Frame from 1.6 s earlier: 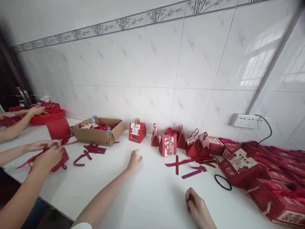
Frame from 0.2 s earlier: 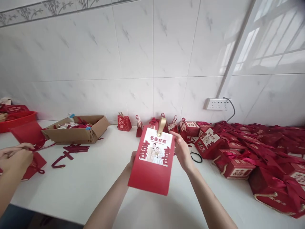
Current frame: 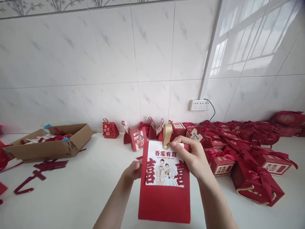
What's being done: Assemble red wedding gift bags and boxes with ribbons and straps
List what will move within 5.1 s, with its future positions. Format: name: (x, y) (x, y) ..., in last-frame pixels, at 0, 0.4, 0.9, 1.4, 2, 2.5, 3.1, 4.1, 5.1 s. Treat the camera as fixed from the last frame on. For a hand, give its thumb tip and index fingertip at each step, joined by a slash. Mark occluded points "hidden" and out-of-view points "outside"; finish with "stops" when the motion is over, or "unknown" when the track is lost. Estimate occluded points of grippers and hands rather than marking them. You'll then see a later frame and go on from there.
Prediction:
red gift bag with gold strap and wedding couple card: (165, 180) (165, 171) (161, 168) (161, 169) (162, 170) (163, 170) (166, 173) (168, 168) (154, 164)
left hand: (140, 157)/(162, 155) (163, 142)/(162, 145) (159, 137)/(157, 147) (159, 138)/(156, 149) (160, 137)/(157, 148) (162, 141)/(160, 150) (164, 149)/(163, 157) (164, 144)/(165, 147) (156, 138)/(153, 138)
right hand: (170, 142)/(171, 151) (165, 143)/(166, 152) (167, 145)/(162, 142) (168, 148)/(162, 144) (169, 147)/(163, 148) (166, 148)/(167, 153) (168, 149)/(170, 157) (166, 152)/(169, 155) (161, 154)/(162, 146)

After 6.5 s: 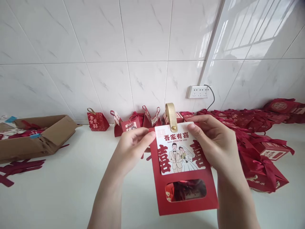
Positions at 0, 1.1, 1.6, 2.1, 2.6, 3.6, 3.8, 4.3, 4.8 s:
red gift bag with gold strap and wedding couple card: (183, 169) (167, 176) (178, 186) (180, 188) (175, 189) (175, 183) (175, 170) (189, 183) (170, 178)
left hand: (155, 130)/(158, 136) (155, 138)/(155, 148) (170, 145)/(170, 155) (169, 147)/(170, 155) (165, 152)/(164, 160) (166, 144)/(167, 142) (163, 139)/(164, 137) (158, 133)/(169, 141) (145, 132)/(167, 133)
right hand: (188, 125)/(186, 124) (195, 121)/(167, 130) (176, 145)/(177, 148) (178, 143)/(179, 148) (175, 150)/(176, 152) (177, 151)/(176, 151) (178, 155)/(174, 154) (190, 130)/(182, 141) (183, 121)/(178, 133)

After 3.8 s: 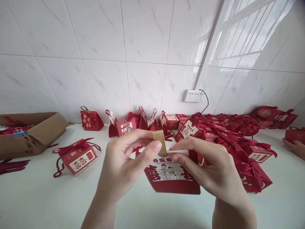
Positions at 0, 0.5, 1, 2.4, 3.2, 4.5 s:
red gift bag with gold strap and wedding couple card: (172, 170) (184, 184) (166, 179) (169, 187) (169, 186) (170, 191)
left hand: (161, 140)/(161, 138) (155, 133)/(166, 141) (143, 131)/(164, 134) (163, 146)/(161, 156) (164, 147)/(158, 158) (154, 142)/(169, 145)
right hand: (174, 156)/(171, 154) (186, 131)/(178, 142) (180, 122)/(175, 134) (179, 142)/(178, 149) (178, 144)/(177, 149) (180, 145)/(178, 152)

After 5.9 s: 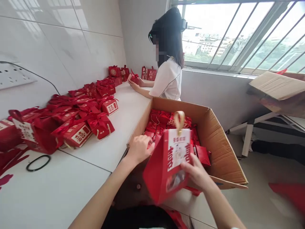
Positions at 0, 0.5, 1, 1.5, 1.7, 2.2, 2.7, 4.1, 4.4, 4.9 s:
red gift bag with gold strap and wedding couple card: (169, 164) (191, 131) (147, 137) (142, 134) (144, 134) (146, 138) (146, 138) hidden hidden hidden
left hand: (156, 145)/(153, 149) (148, 150)/(146, 157) (148, 152)/(147, 157) (148, 153)/(148, 157) (149, 152)/(148, 157) (74, 188)/(83, 188) outside outside outside outside
right hand: (179, 162)/(173, 151) (193, 132)/(200, 129) (149, 132)/(148, 126) (142, 144)/(149, 124) (144, 144)/(149, 124) (161, 145)/(165, 146) outside outside outside outside

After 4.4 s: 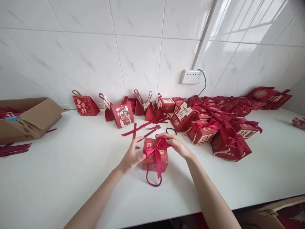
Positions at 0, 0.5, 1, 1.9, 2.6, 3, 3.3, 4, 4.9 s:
red gift box with ribbon bow and rope handle: (155, 155) (151, 150) (149, 152) (147, 152) (149, 153) stops
left hand: (146, 152)/(144, 138) (150, 154)/(143, 143) (143, 142)/(139, 144) (142, 146)/(136, 152) (150, 146)/(146, 142) (152, 146)/(146, 142) (153, 148)/(146, 142) (144, 145)/(138, 139) (142, 147)/(137, 154)
right hand: (165, 141)/(157, 140) (163, 137)/(168, 143) (163, 141)/(168, 146) (162, 155)/(169, 162) (166, 160)/(170, 176) (161, 172)/(165, 195) (159, 177)/(165, 194) (159, 147)/(166, 152) (163, 149)/(169, 151)

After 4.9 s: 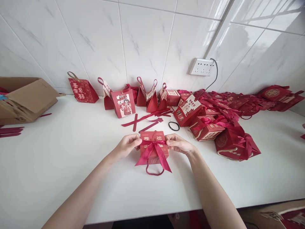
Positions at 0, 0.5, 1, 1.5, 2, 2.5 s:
red gift box with ribbon bow and rope handle: (153, 148) (153, 147) (153, 147) (158, 129) (151, 135) hidden
left hand: (143, 139)/(137, 146) (142, 138)/(136, 146) (152, 153)/(148, 134) (142, 138)/(140, 128) (149, 152)/(141, 122) unknown
right hand: (167, 143)/(171, 146) (173, 141)/(171, 143) (167, 163)/(162, 125) (164, 143)/(168, 118) (161, 148)/(162, 122) (180, 127)/(161, 119)

